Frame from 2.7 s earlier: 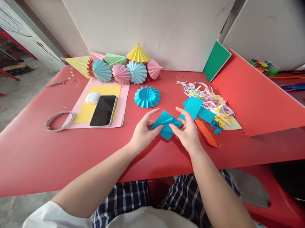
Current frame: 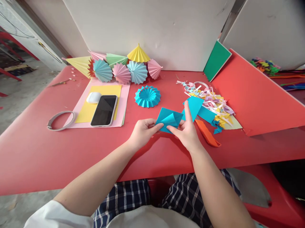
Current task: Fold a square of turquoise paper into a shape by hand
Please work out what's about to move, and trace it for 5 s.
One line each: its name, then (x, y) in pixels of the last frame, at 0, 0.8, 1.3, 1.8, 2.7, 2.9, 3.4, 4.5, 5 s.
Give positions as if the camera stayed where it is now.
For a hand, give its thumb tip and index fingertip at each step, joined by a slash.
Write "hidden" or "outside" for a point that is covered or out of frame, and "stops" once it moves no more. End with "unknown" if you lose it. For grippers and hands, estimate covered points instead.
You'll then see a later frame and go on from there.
folded turquoise paper square: (169, 120) (171, 126) (169, 125) (172, 123) (170, 124) (170, 125) (169, 122) (166, 121) (171, 122)
left hand: (164, 124)/(163, 128) (165, 128)/(163, 133) (166, 129)/(164, 116) (164, 128)/(165, 112) (161, 126)/(164, 122) (156, 122)/(163, 123) (162, 123)/(163, 119) (164, 127)/(164, 122) (163, 126)/(163, 122)
right hand: (168, 125)/(186, 102) (173, 124)/(184, 101) (172, 124)/(182, 102) (175, 123)/(181, 106) (175, 127)/(170, 123) (177, 127)/(170, 124) (178, 124)/(171, 123) (176, 122)/(185, 102) (173, 123)/(177, 106)

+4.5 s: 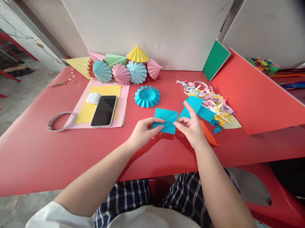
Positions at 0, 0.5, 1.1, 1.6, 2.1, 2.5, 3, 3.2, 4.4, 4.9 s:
folded turquoise paper square: (166, 121) (171, 121) (176, 116) (171, 122) (171, 127) (168, 128) (165, 135) (167, 139) (166, 139) (163, 140)
left hand: (164, 127)/(164, 122) (163, 125)/(163, 122) (152, 117)/(154, 111) (159, 125)/(164, 122) (163, 130)/(166, 127) (162, 128)/(164, 126) (160, 146)/(166, 139) (166, 170)/(167, 145) (172, 168)/(163, 147) (164, 166)/(157, 148)
right hand: (176, 122)/(185, 102) (173, 123)/(177, 106) (180, 118)/(178, 115) (185, 115)/(177, 115) (170, 128)/(169, 127) (174, 126)/(173, 126) (190, 121)/(179, 122) (172, 131)/(165, 133) (173, 137)/(167, 133) (169, 141)/(167, 136)

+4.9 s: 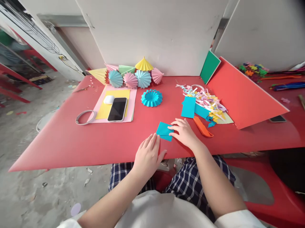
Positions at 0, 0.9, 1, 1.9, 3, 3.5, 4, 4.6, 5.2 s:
left hand: (166, 150)/(160, 137) (167, 153)/(163, 131) (167, 150)/(163, 131) (165, 154)/(164, 135) stops
right hand: (170, 133)/(168, 129) (165, 129)/(158, 123) (166, 126)/(160, 121) (166, 124)/(160, 122) (168, 130)/(162, 128) stops

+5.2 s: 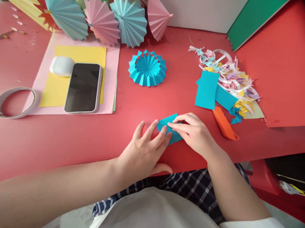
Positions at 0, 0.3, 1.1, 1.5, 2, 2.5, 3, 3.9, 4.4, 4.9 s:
left hand: (174, 169)/(171, 135) (173, 169)/(171, 136) (172, 168)/(171, 133) (171, 166)/(171, 135) (170, 161)/(166, 131) (168, 158)/(165, 131) (169, 160)/(166, 132) (167, 161)/(171, 133) (167, 157)/(172, 134) (166, 170)/(174, 134)

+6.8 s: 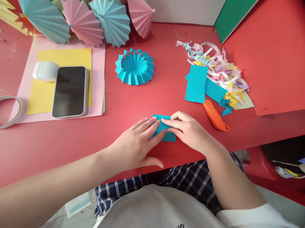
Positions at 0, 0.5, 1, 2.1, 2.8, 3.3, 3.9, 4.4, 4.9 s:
left hand: (162, 169)/(165, 131) (161, 173)/(167, 135) (162, 173)/(167, 136) (167, 175)/(167, 134) (166, 174)/(167, 134) (166, 174)/(167, 134) (166, 174)/(168, 133) (166, 172)/(168, 134) (165, 169)/(168, 134)
right hand: (170, 128)/(162, 120) (170, 128)/(161, 120) (170, 128)/(161, 121) (169, 123)/(158, 117) (166, 122)/(157, 119) (167, 123)/(157, 119) (163, 119)/(154, 113) (162, 119)/(154, 113) (167, 121)/(159, 122)

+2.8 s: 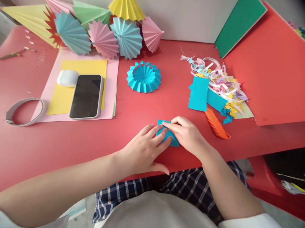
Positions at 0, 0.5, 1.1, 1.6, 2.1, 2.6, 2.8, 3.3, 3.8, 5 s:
left hand: (170, 177)/(171, 139) (170, 177)/(171, 138) (170, 177)/(172, 138) (170, 175)/(172, 138) (169, 172)/(172, 139) (166, 177)/(171, 138) (167, 177)/(171, 136) (165, 173)/(169, 138) (165, 171)/(169, 138) (166, 171)/(169, 133)
right hand: (171, 128)/(162, 124) (171, 128)/(162, 124) (168, 124)/(159, 118) (167, 124)/(160, 119) (171, 127)/(164, 127) (174, 131)/(165, 127) (173, 132)/(165, 126) (174, 131)/(165, 125) (174, 132)/(167, 127) (173, 132)/(166, 125)

